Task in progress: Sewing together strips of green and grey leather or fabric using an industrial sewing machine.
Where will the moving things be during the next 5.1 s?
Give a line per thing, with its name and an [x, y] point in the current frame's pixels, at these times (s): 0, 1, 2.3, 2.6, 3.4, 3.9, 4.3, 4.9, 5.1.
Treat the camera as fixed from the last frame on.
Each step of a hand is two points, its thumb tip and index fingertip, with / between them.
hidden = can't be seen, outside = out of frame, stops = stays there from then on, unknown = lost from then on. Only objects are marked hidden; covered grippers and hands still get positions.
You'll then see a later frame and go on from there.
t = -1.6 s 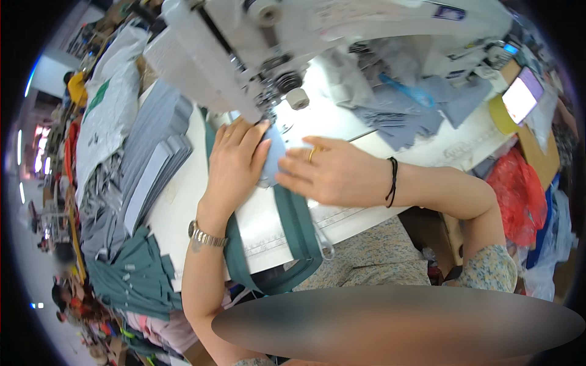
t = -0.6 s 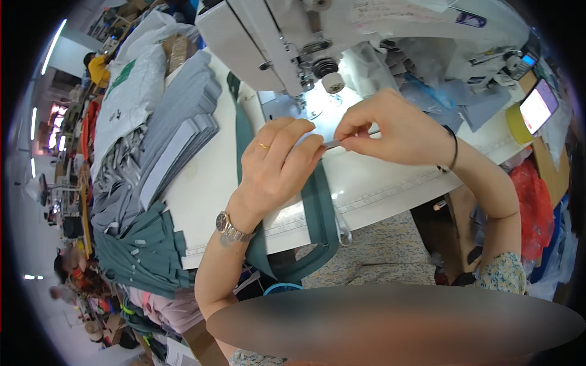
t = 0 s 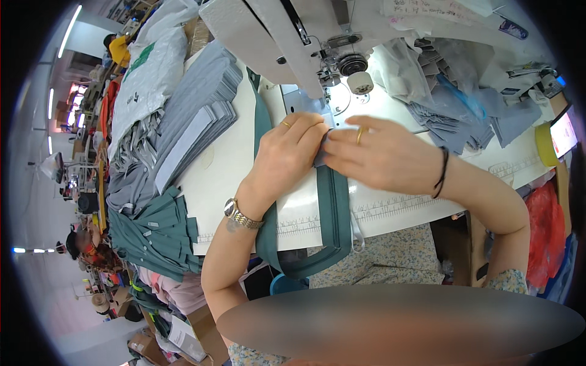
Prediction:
green zipper loop with grey panel: [333, 203] [329, 190] [332, 180] [331, 176] [189, 202] [292, 228] [272, 203] [341, 180] [340, 182]
left hand: [313, 138]/[320, 127] [315, 127]/[321, 107] [318, 111]/[304, 103] [319, 109]/[305, 105] [316, 211]/[327, 185] [312, 165]/[324, 140] [327, 153]/[323, 123] [320, 132]/[315, 107] [326, 153]/[328, 129]
right hand: [352, 169]/[335, 156] [348, 166]/[338, 152] [350, 152]/[328, 129] [351, 149]/[333, 130] [240, 191]/[211, 190] [395, 294]/[380, 287] [358, 160]/[348, 151] [356, 144]/[343, 132] [356, 141]/[342, 125]

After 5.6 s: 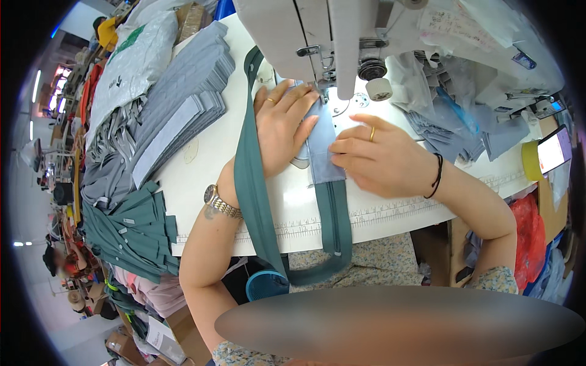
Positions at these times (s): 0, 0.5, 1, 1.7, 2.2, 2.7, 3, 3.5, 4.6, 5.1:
green zipper loop with grey panel: [331, 197] [326, 185] [319, 176] [312, 186] [259, 73] hidden hidden hidden hidden hidden
long grey fabric strip: hidden hidden hidden hidden hidden hidden hidden [493, 128] [471, 134] [307, 160]
left hand: [314, 121]/[313, 99] [317, 151]/[319, 126] [311, 124]/[311, 95] [300, 144]/[305, 117] [229, 60]/[231, 57] [260, 71]/[257, 62] [271, 100]/[270, 84] [309, 127]/[315, 115] [451, 139]/[429, 144] [242, 181]/[230, 182]
right hand: [354, 167]/[339, 159] [349, 146]/[339, 129] [346, 149]/[330, 124] [336, 150]/[321, 130] [343, 149]/[326, 134] [336, 152]/[330, 143] [483, 140]/[486, 132] [495, 132]/[494, 132] [483, 137]/[490, 123] [463, 154]/[465, 142]

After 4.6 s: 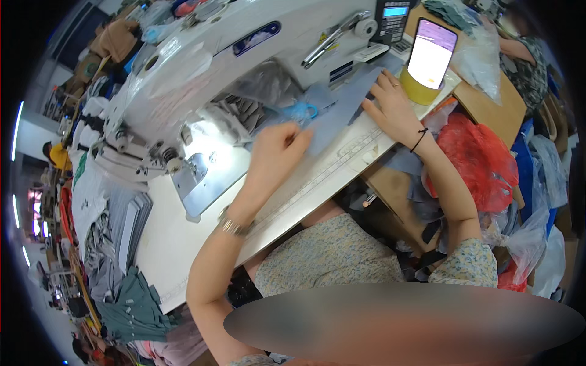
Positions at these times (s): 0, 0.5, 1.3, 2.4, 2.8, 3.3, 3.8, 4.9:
long grey fabric strip: [341, 112] [218, 211] [195, 213] [194, 206] stops
small grey fabric piece: hidden hidden [293, 153] [196, 173] [196, 173] [195, 172] hidden [195, 171]
left hand: [308, 133]/[295, 149] [185, 243]/[180, 246] [284, 171]/[282, 166] [199, 189]/[199, 181] stops
right hand: [364, 103]/[366, 85] [330, 137]/[320, 128] [309, 151]/[302, 145] [234, 181]/[221, 174] [239, 182]/[236, 180] [238, 181]/[229, 180] [239, 179]/[232, 179] [240, 185]/[228, 187]

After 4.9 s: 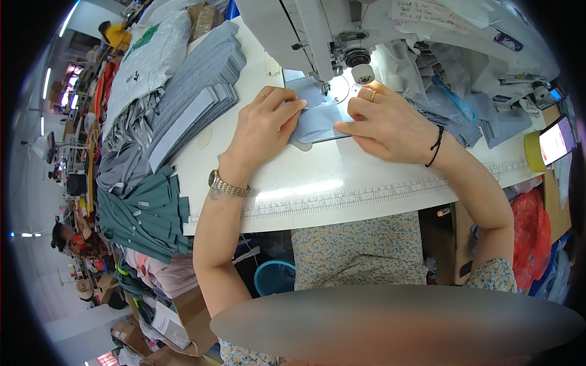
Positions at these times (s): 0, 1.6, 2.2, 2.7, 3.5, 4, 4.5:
long grey fabric strip: [304, 131] [312, 134] [309, 135] [310, 133] [247, 142] [237, 148] [267, 130]
small grey fabric piece: [307, 92] [321, 110] [321, 112] [326, 110] [327, 110] [321, 109] [328, 103]
left hand: [295, 111]/[302, 103] [306, 122]/[317, 115] [305, 121]/[312, 112] [306, 125]/[317, 112] [305, 125]/[321, 112] [307, 120]/[318, 108] [207, 217]/[197, 205]
right hand: [358, 134]/[343, 129] [354, 133]/[352, 125] [356, 128]/[353, 123] [353, 128]/[346, 120] [357, 124]/[345, 114] [358, 120]/[342, 110] [365, 113]/[349, 104]

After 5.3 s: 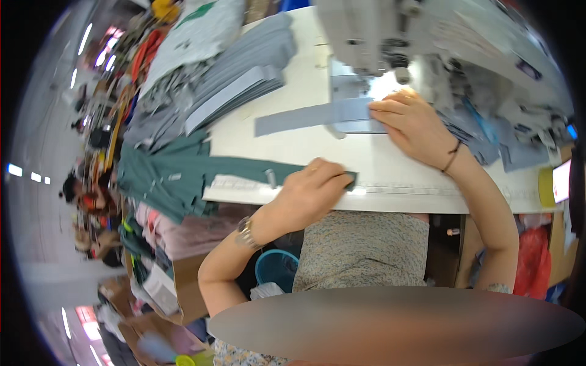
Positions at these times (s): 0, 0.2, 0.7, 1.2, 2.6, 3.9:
green zipper strip: [247, 168] [245, 153] [264, 123] [266, 124] [263, 125] [265, 120]
light grey fabric strip: [224, 95] [224, 95] [224, 95] [224, 95] [224, 95] [240, 86]
left hand: [335, 190]/[348, 176] [334, 140]/[347, 122] [357, 118]/[370, 109] [358, 124]/[368, 108] [351, 119]/[361, 110] [255, 84]/[253, 76]
right hand: [391, 123]/[380, 112] [389, 125]/[379, 114] [389, 132]/[384, 123] [391, 131]/[386, 125] [392, 125]/[382, 114] [396, 118]/[381, 103]

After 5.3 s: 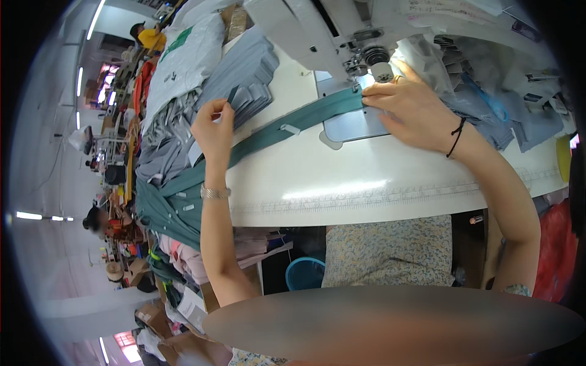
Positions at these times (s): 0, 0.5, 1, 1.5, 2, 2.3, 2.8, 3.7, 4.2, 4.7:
green zipper strip: [266, 138] [231, 158] [231, 157] [233, 157] [232, 155] [229, 160] [231, 151] [233, 148] [240, 144] [233, 141]
light grey fabric strip: [229, 99] [291, 119] [290, 118] [290, 119] [287, 119] [286, 122] [287, 116] [280, 108] [297, 97] [277, 112]
left hand: [233, 104]/[230, 101] [344, 120]/[356, 107] [344, 115]/[357, 100] [346, 114]/[359, 99] [349, 114]/[356, 100] [349, 117]/[352, 109] [347, 112]/[354, 104] [333, 99]/[341, 84] [234, 158]/[234, 151] [217, 155]/[217, 157]
right hand: [385, 113]/[370, 103] [387, 119]/[372, 108] [386, 122]/[373, 109] [386, 122]/[375, 109] [383, 117]/[371, 107] [382, 120]/[371, 111] [382, 118]/[373, 106] [376, 113]/[367, 95] [381, 111]/[369, 99] [342, 183]/[325, 179]

